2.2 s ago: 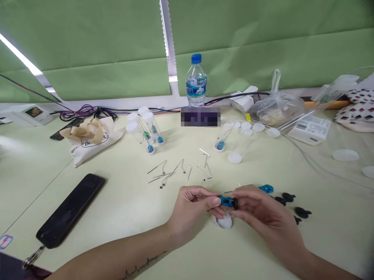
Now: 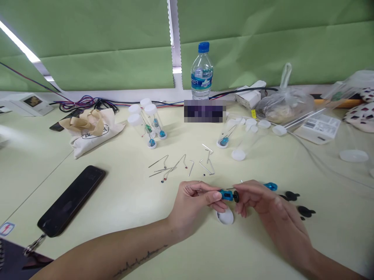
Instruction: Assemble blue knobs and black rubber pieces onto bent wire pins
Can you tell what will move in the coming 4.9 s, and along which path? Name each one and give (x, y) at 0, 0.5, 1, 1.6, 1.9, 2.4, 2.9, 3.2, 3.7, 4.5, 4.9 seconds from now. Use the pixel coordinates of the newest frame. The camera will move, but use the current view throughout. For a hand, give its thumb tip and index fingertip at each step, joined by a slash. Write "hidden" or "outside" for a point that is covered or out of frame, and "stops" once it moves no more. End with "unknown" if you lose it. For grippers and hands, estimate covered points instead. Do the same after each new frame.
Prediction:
right hand: (243, 198)/(208, 191) (242, 197)/(208, 192) (237, 194)/(208, 191) (235, 194)/(206, 191) (235, 194)/(205, 191) (236, 194)/(206, 188) (234, 194)/(204, 190) (232, 194)/(204, 191) (232, 194)/(207, 187) (230, 195)/(205, 187) (229, 195)/(204, 189)

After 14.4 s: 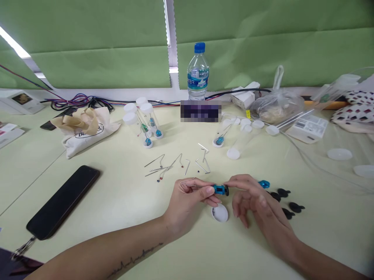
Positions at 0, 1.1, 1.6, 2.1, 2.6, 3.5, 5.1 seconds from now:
blue knob with black rubber piece and wire pin: (220, 190) (220, 189) (224, 196) (229, 206) (234, 214) outside (268, 157)
clear plastic tube with white base: (240, 142) (240, 142) (240, 142) (240, 142) (240, 142) (256, 142) (248, 151)
left hand: (185, 188)/(186, 189) (186, 188)/(185, 190) (189, 194)/(189, 195) (196, 207)/(195, 202) (200, 215)/(203, 215) (249, 116)/(257, 124) (221, 151)/(223, 126)
right hand: (225, 195)/(198, 187) (225, 194)/(196, 187) (205, 202)/(195, 195) (204, 209)/(201, 219) (200, 220)/(200, 229) (373, 74)/(366, 72) (240, 139)/(224, 145)

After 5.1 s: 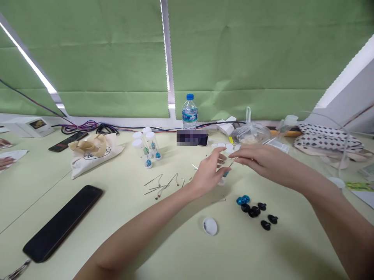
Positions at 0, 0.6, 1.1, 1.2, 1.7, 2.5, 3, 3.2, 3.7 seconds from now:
blue knob with black rubber piece and wire pin: (226, 173) (221, 179) (222, 178) (222, 178) (224, 178) (222, 182) (224, 178) (225, 176) (228, 171)
clear plastic tube with white base: (226, 170) (224, 170) (228, 174) (227, 174) (227, 173) (227, 170) (225, 171) (225, 170) (234, 162)
white round tube cap: hidden hidden hidden hidden hidden (232, 157) (228, 160) (229, 160) (243, 150)
left hand: (199, 170)/(198, 151) (199, 171)/(198, 156) (204, 179)/(201, 168) (203, 179)/(198, 168) (200, 183)/(196, 169) (197, 179)/(200, 165) (199, 179)/(201, 170) (198, 179)/(200, 169) (191, 172)/(190, 163)
right hand: (207, 160)/(200, 164) (212, 154)/(204, 157) (235, 146)/(236, 141) (244, 146)/(245, 141) (200, 159)/(198, 152) (206, 160)/(195, 154) (203, 163)/(192, 160) (203, 162)/(191, 159) (215, 153)/(206, 146)

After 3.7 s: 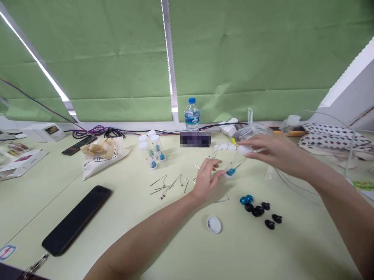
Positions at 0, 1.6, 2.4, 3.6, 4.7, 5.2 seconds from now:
blue knob with black rubber piece and wire pin: (231, 171) (162, 160) stops
clear plastic tube with white base: (237, 162) (160, 152) stops
clear plastic tube with blue knob inside: (212, 156) hidden (217, 158) stops
white round tube cap: (244, 149) (157, 142) stops
white round tube cap: (231, 147) (231, 147) hidden (223, 148) (225, 151) (222, 146)
right hand: (216, 153)/(207, 146) (135, 141)/(133, 134) unknown

